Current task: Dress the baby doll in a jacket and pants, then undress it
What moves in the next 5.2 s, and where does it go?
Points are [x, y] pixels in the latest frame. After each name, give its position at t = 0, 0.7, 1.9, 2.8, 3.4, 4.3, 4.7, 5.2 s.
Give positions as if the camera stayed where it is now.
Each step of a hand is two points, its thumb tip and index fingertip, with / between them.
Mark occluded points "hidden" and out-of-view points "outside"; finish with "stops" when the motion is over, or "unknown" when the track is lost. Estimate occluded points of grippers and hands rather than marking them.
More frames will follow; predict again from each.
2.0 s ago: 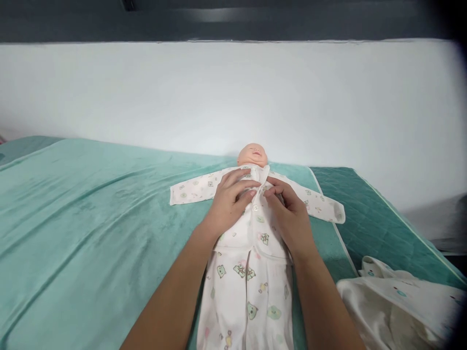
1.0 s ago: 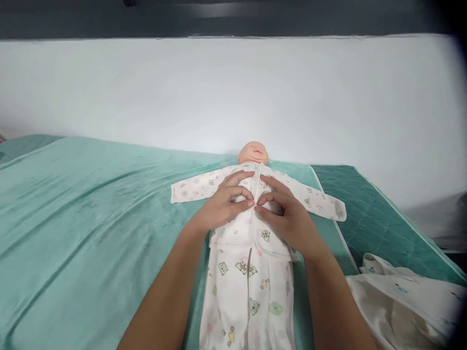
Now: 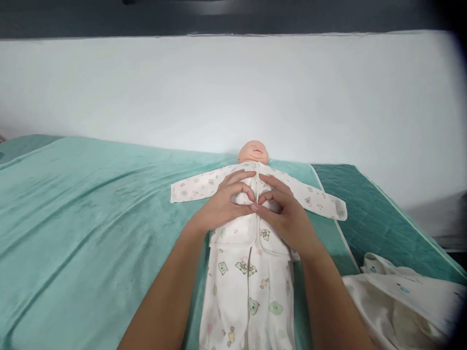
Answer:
baby doll: [254, 197] [254, 197] [254, 197] [254, 197] [249, 196] [271, 204] [266, 204] [257, 206]
white printed baby jacket: [255, 210] [254, 204] [254, 205] [255, 205] [255, 202] [231, 212] [223, 212] [224, 212]
left hand: [259, 208]/[257, 205] [227, 178]/[226, 185] [210, 184]/[219, 172] [210, 187]/[210, 171] [211, 187]/[209, 171] [204, 189]/[203, 179] [195, 182]/[188, 173] [210, 186]/[209, 176]
right hand: [256, 205]/[258, 207] [279, 187]/[279, 188] [300, 182]/[295, 177] [287, 193]/[284, 176] [224, 179]/[220, 173] [234, 173]/[235, 172] [226, 176]/[223, 172] [232, 169]/[228, 162]

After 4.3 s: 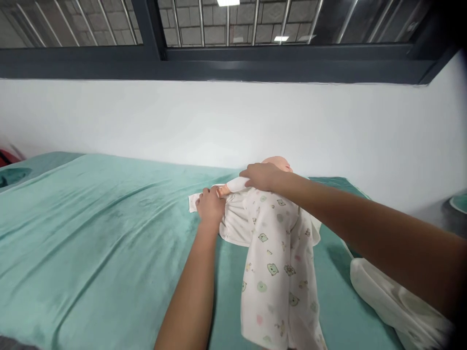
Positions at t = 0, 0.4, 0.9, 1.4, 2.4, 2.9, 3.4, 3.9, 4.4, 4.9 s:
baby doll: [279, 209] [276, 210] [268, 212] [260, 204] [249, 194] [246, 194] [246, 194] [245, 196] [254, 200] [255, 202]
white printed baby jacket: [244, 218] [238, 218] [238, 218] [267, 210] [295, 216] [296, 218] [294, 217] [299, 219] [322, 220] [322, 220]
white printed baby pants: [281, 262] [281, 262] [281, 262] [281, 262] [281, 262] [281, 262] [281, 262] [281, 262] [262, 250] [262, 255]
left hand: [220, 198]/[219, 189] [213, 191]/[207, 184] [226, 195]/[224, 187] [221, 194]/[216, 182] [291, 195]/[292, 191] [294, 196]/[295, 192] [291, 188]/[294, 184] [293, 194]/[295, 188] [262, 179]/[261, 179] [249, 183]/[248, 188]
right hand: [248, 183]/[247, 183] [241, 186]/[237, 183] [246, 180]/[242, 174] [303, 195]/[293, 189] [307, 196]/[298, 186] [308, 195]/[299, 188] [313, 201]/[304, 187] [316, 202]/[312, 184] [286, 196]/[282, 185] [280, 197]/[278, 187]

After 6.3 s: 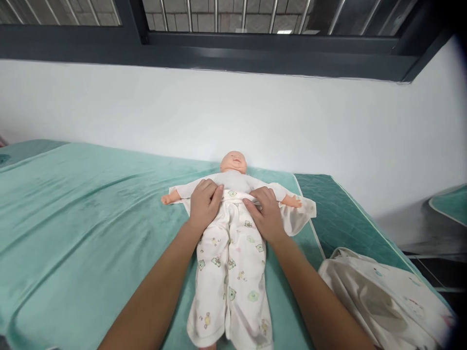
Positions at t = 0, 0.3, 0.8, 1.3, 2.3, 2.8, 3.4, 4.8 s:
white printed baby pants: [231, 260] [231, 261] [231, 260] [231, 260] [232, 269] [232, 274] [232, 271] [236, 270]
left hand: [221, 186]/[217, 199] [216, 189]/[215, 198] [213, 189]/[212, 202] [215, 187]/[215, 200] [210, 191]/[200, 210] [208, 204]/[202, 218] [210, 203]/[205, 215] [212, 202]/[207, 213]
right hand: [245, 199]/[248, 201] [246, 198]/[249, 200] [247, 196]/[251, 206] [247, 195]/[248, 201] [253, 199]/[266, 215] [258, 210]/[265, 222] [256, 207]/[256, 202] [255, 201]/[250, 193]

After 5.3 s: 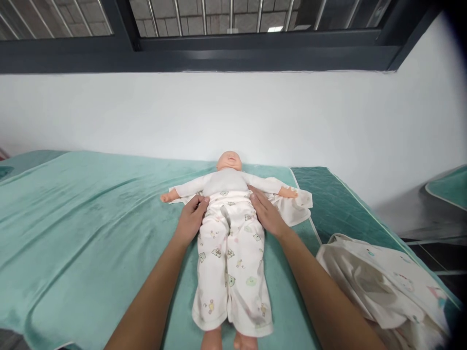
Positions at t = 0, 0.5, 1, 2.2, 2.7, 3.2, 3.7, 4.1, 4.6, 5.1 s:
white printed baby pants: [231, 255] [231, 255] [230, 255] [228, 261] [229, 267] [230, 267] [230, 268] [230, 264] [231, 241] [231, 250]
left hand: [208, 198]/[205, 209] [208, 198]/[205, 209] [207, 198]/[204, 210] [207, 207]/[207, 212] [209, 208]/[208, 217] [207, 210]/[203, 222] [206, 220]/[206, 223] [213, 224]/[210, 215] [220, 205]/[220, 197] [215, 228]/[216, 224]
right hand: [251, 194]/[245, 185] [249, 192]/[244, 178] [242, 174]/[236, 172] [227, 217]/[232, 197] [231, 219]/[242, 220] [234, 221]/[250, 223] [247, 234]/[253, 224] [241, 221]/[254, 225] [247, 207]/[252, 209] [257, 217]/[251, 213]

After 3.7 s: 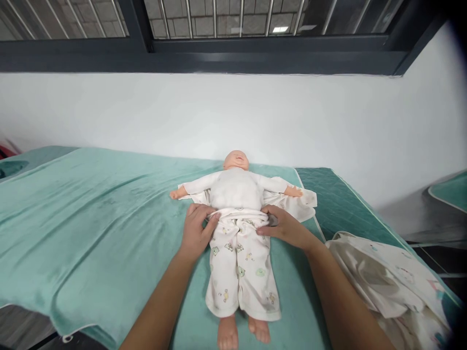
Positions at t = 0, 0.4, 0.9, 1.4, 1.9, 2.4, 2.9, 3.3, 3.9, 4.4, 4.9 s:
baby doll: [237, 194] [237, 194] [240, 184] [238, 187] stops
white printed baby pants: [240, 260] [240, 255] [240, 235] [240, 243] [240, 247] [238, 243] [239, 242] [239, 239] [239, 241] [240, 252] [241, 254]
left hand: [218, 214]/[217, 218] [223, 218]/[220, 210] [230, 200]/[230, 194] [226, 221]/[227, 219] [224, 219]/[225, 216] [224, 216]/[223, 212] [224, 217]/[223, 208] [227, 218]/[224, 205] [224, 224]/[224, 225] [223, 231]/[223, 229] [226, 257]/[224, 249]
right hand: [256, 228]/[261, 220] [250, 216]/[262, 221] [255, 203]/[260, 206] [265, 213]/[259, 209] [252, 226]/[249, 223] [251, 220]/[251, 216] [254, 216]/[255, 212] [255, 212]/[252, 209] [259, 214]/[253, 208] [259, 239]/[257, 239] [254, 234]/[254, 234]

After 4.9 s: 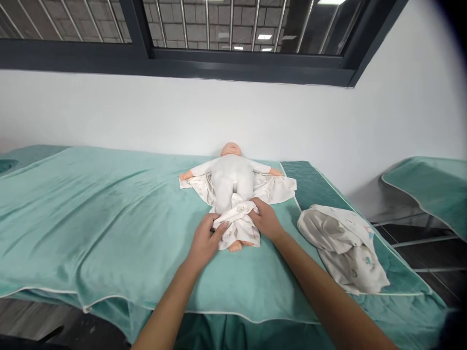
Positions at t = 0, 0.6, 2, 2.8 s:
white printed baby pants: [237, 224] [235, 233] [280, 216] [283, 234]
left hand: [226, 224]/[224, 221] [233, 249]/[224, 226] [255, 174]/[234, 166] [246, 214]/[228, 196]
right hand: [247, 208]/[247, 209] [246, 250]/[252, 236] [420, 190]/[411, 169] [406, 184]/[430, 181]

